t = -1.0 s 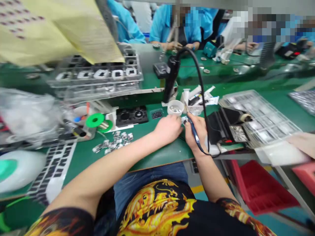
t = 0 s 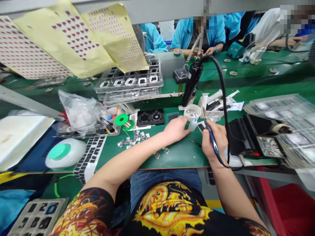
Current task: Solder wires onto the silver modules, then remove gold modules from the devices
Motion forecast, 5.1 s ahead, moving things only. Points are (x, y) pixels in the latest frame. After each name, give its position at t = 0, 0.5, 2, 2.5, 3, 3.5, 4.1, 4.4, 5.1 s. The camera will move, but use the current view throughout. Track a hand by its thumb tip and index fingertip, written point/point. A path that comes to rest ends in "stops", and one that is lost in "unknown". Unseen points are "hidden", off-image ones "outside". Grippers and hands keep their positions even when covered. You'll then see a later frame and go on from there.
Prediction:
blue soldering iron: (212, 136) (211, 137) (211, 137) (211, 138) (212, 137) (192, 148) (184, 150) stops
left hand: (189, 131)/(188, 123) (142, 97)/(144, 98) (155, 86)/(155, 83) (157, 87)/(154, 83) (156, 88)/(156, 86) (171, 144)/(169, 145) (174, 148)/(172, 148) stops
right hand: (204, 131)/(207, 121) (204, 131)/(206, 120) (204, 131)/(205, 121) (204, 130)/(205, 121) (205, 130)/(207, 121) (184, 143)/(182, 134) (176, 147)/(173, 141) stops

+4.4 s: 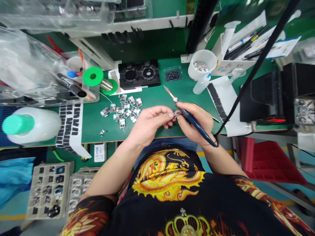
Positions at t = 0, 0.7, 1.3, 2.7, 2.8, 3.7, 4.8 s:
blue soldering iron: (191, 119) (192, 119) (193, 119) (193, 117) (193, 117) (192, 118) (195, 114)
left hand: (176, 115)/(175, 116) (177, 114)/(174, 116) (174, 117)/(175, 119) (171, 121)/(177, 122) (172, 121)/(175, 121) (177, 122)/(173, 122) (170, 113)/(165, 113)
right hand: (179, 115)/(177, 106) (180, 115)/(177, 106) (180, 114)/(178, 105) (177, 116)/(175, 106) (177, 116)/(175, 107) (176, 118)/(174, 107) (180, 111)/(179, 100)

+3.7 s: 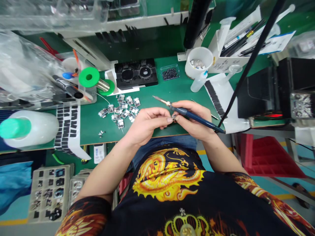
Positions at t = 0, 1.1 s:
left hand: (175, 120)/(171, 121) (168, 111)/(163, 112)
right hand: (174, 116)/(172, 106) (178, 109)/(177, 98)

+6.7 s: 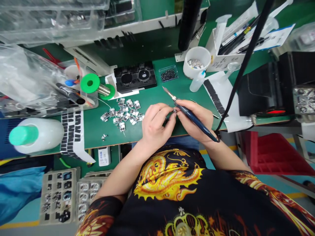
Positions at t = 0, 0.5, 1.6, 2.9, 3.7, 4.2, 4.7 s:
blue soldering iron: (191, 116) (192, 116) (192, 114) (195, 115) (194, 114) (198, 113) (196, 116)
left hand: (174, 114)/(176, 112) (175, 115)/(177, 113) (176, 116)/(179, 115) (159, 105)/(160, 106) (176, 115)/(177, 110) (166, 100)/(168, 101) outside
right hand: (178, 112)/(175, 102) (178, 113)/(175, 103) (178, 111)/(177, 101) (181, 108)/(178, 98) (180, 109)/(177, 100) (182, 109)/(182, 96) (181, 108)/(180, 97)

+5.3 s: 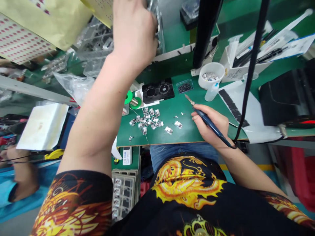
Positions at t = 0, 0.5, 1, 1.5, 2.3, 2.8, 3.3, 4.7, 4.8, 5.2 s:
blue soldering iron: (208, 121) (205, 121) (206, 122) (204, 119) (203, 120) (204, 121) (198, 124) (187, 132) stops
tiny dark wire connector: (176, 117) (176, 117) hidden hidden (176, 117) (172, 122) (166, 130) (176, 133) (175, 134) (173, 133)
left hand: (161, 46)/(151, 36) (173, 116)/(175, 117) (176, 116)/(177, 118) (179, 115)/(176, 118) (176, 116)/(176, 118) (176, 117)/(173, 117) (168, 131)/(166, 128) (175, 143)/(181, 139) (174, 142)/(180, 138) (173, 140)/(176, 138)
right hand: (195, 116)/(193, 106) (193, 117)/(191, 108) (193, 117)/(190, 108) (193, 117)/(191, 107) (193, 118)/(192, 107) (193, 118)/(191, 107) (187, 123)/(186, 112) (177, 130)/(173, 124) (176, 130)/(173, 124) (178, 130)/(175, 121)

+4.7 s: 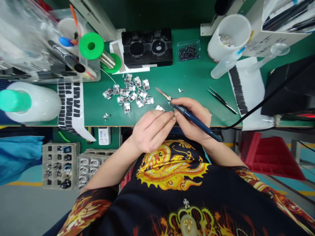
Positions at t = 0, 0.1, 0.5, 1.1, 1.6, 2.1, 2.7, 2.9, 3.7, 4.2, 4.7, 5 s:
blue soldering iron: (190, 116) (190, 116) (191, 114) (189, 118) (193, 126) (196, 138) (192, 140) (192, 140) stops
tiny dark wire connector: (175, 115) (174, 116) (170, 116) (174, 116) (154, 115) (156, 113) stops
left hand: (169, 127)/(181, 124) (169, 126)/(180, 123) (168, 123)/(174, 122) (169, 128)/(177, 123) (152, 121)/(155, 118) (155, 119)/(158, 115) stops
right hand: (176, 112)/(172, 103) (175, 112)/(173, 102) (177, 111)/(175, 99) (174, 113)/(171, 105) (177, 122)/(174, 112) (178, 132)/(172, 129) (174, 132)/(169, 131) stops

